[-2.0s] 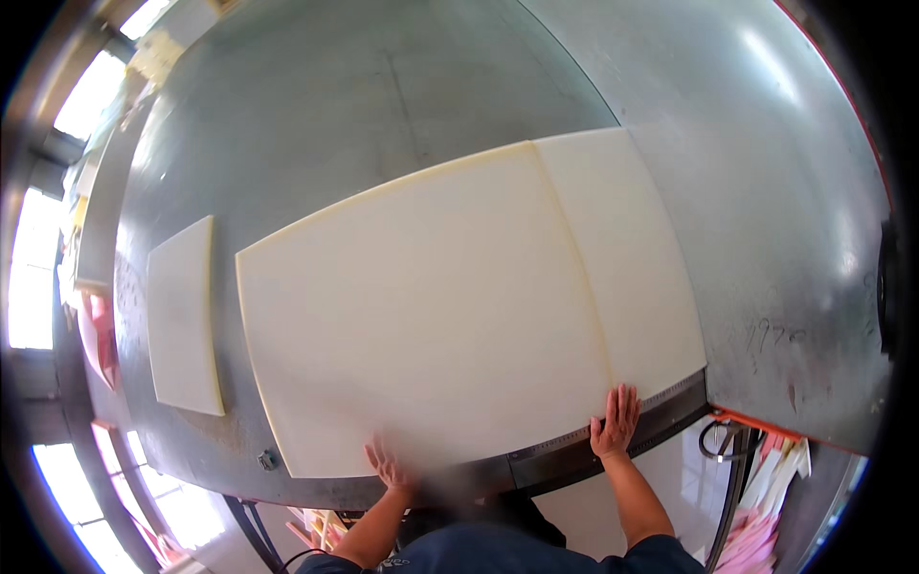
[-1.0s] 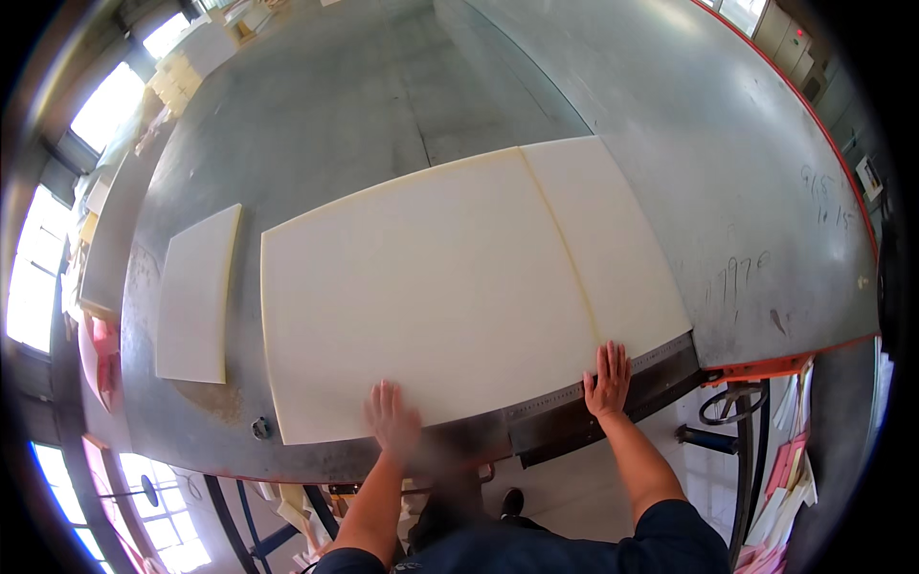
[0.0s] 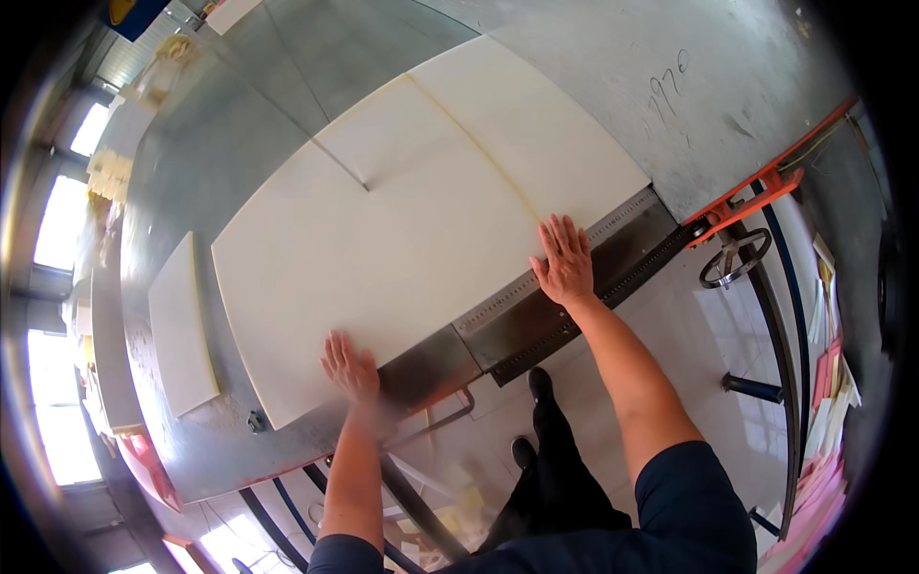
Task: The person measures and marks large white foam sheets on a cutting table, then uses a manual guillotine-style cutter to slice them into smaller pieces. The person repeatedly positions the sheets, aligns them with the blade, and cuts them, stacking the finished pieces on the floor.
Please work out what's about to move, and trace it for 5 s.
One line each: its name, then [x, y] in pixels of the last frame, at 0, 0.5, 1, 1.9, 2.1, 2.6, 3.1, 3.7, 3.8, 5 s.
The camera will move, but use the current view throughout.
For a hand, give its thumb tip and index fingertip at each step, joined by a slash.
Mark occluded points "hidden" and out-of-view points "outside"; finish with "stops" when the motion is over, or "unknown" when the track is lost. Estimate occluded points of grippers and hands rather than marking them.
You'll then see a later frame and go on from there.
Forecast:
large white foam sheet: [366, 251] [361, 242] [307, 282] [307, 282] [307, 282] [307, 282] [288, 280] [281, 292] stops
white foam strip: [531, 129] [532, 142] [539, 134] [521, 127] [515, 128] [514, 122] [503, 123] hidden hidden hidden
white foam strip: hidden hidden [439, 202] [433, 186] [433, 189] [434, 191] [426, 190] [463, 167] [456, 160] [415, 183]
sliding metal cutting table: [302, 79] [352, 73] [297, 124] [267, 110] [273, 124] [282, 99] [291, 128] stops
left hand: [363, 350]/[343, 331] [413, 385]/[391, 379] [459, 414]/[437, 399] [481, 421]/[456, 407] [491, 420]/[459, 408] [494, 417]/[470, 395] [409, 347]/[368, 313] [482, 481]/[476, 480] [474, 490]/[472, 490] outside
right hand: [537, 256]/[545, 223] [530, 240]/[541, 209] [518, 257]/[530, 222] [534, 265]/[539, 232] [537, 264]/[540, 231] [540, 269]/[544, 238] [543, 269]/[546, 236] [543, 253]/[538, 225] [533, 260]/[525, 234] [346, 488]/[340, 482]

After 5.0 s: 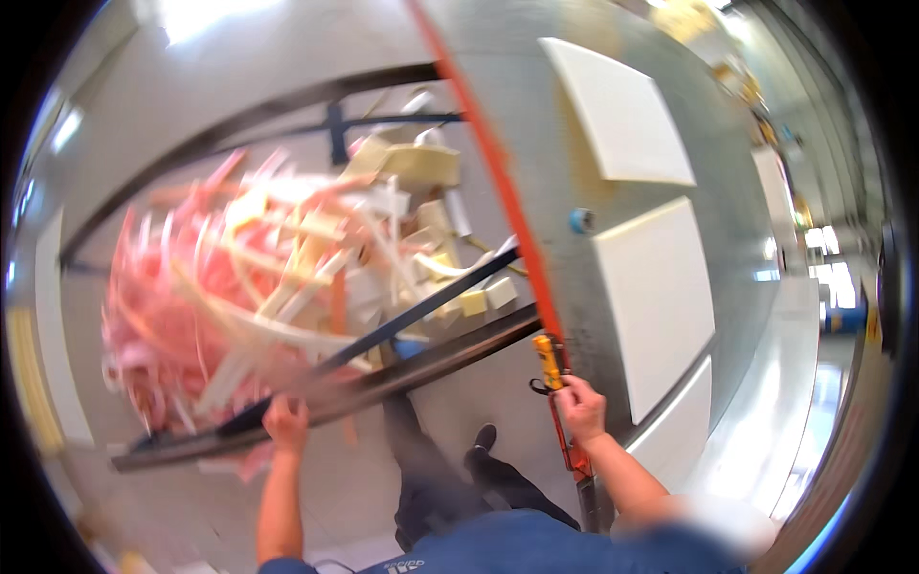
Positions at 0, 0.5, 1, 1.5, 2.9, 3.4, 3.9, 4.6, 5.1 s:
black marker pen: hidden [589, 474] [645, 480] [681, 443] [666, 405] [678, 192] [666, 200] [609, 287] [577, 270]
left hand: [306, 404]/[300, 398] [576, 456]/[565, 452] [636, 442]/[633, 439] [631, 448]/[630, 444] [602, 335]/[592, 334] [584, 297]/[577, 295] [592, 297]/[589, 292] [586, 294]/[587, 286] [575, 278]/[570, 273]
right hand: [567, 390]/[568, 379] [608, 473]/[600, 474] [643, 487]/[640, 489] [683, 447]/[679, 450] [667, 413]/[666, 410] [678, 196]/[677, 199] [670, 202]/[666, 204] [627, 282]/[623, 284] [615, 328]/[616, 322]

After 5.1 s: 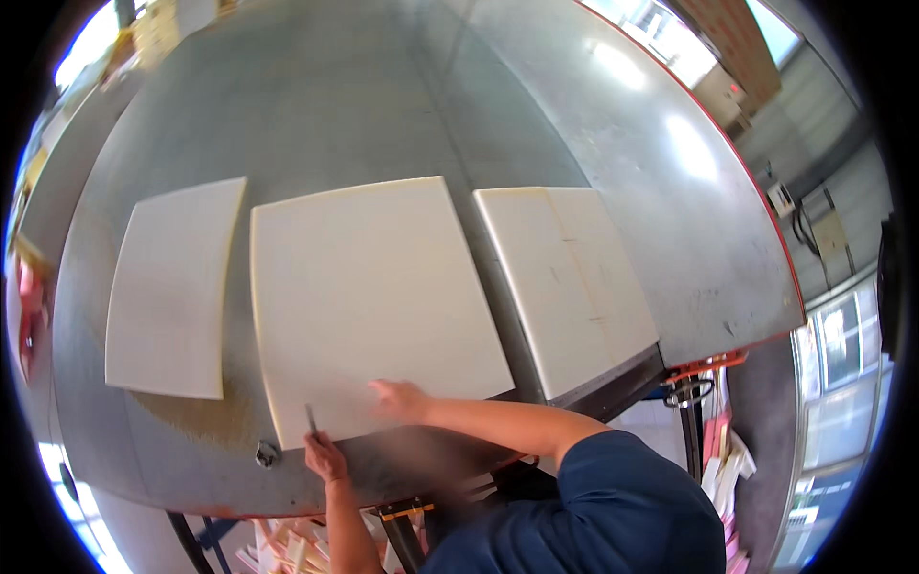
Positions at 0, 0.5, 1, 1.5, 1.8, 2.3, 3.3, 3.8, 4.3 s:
white foam strip: [603, 273] [593, 277] [644, 253] [437, 170] [309, 229] [335, 275] [212, 279] [203, 293] [206, 297]
white foam strip: [543, 290] [548, 292] [527, 264] [155, 171] [153, 252] [161, 282] [117, 266] [136, 287] [135, 292]
black marker pen: [313, 425] [508, 372] [489, 228] [72, 307] [90, 324] [120, 383] [94, 377] [113, 386] [114, 389]
left hand: [321, 432]/[316, 435] [534, 386]/[510, 383] [501, 282]/[479, 268] [108, 330]/[92, 328] [118, 352]/[104, 348] [148, 367]/[139, 392] [111, 349]/[109, 351] [129, 371]/[127, 371] [132, 376]/[129, 374]
right hand: [375, 412]/[374, 388] [615, 361]/[616, 367] [666, 298]/[654, 282] [425, 259]/[419, 223] [289, 299]/[299, 278] [352, 308]/[367, 296] [237, 278]/[246, 271] [220, 294]/[229, 290] [219, 299]/[229, 295]

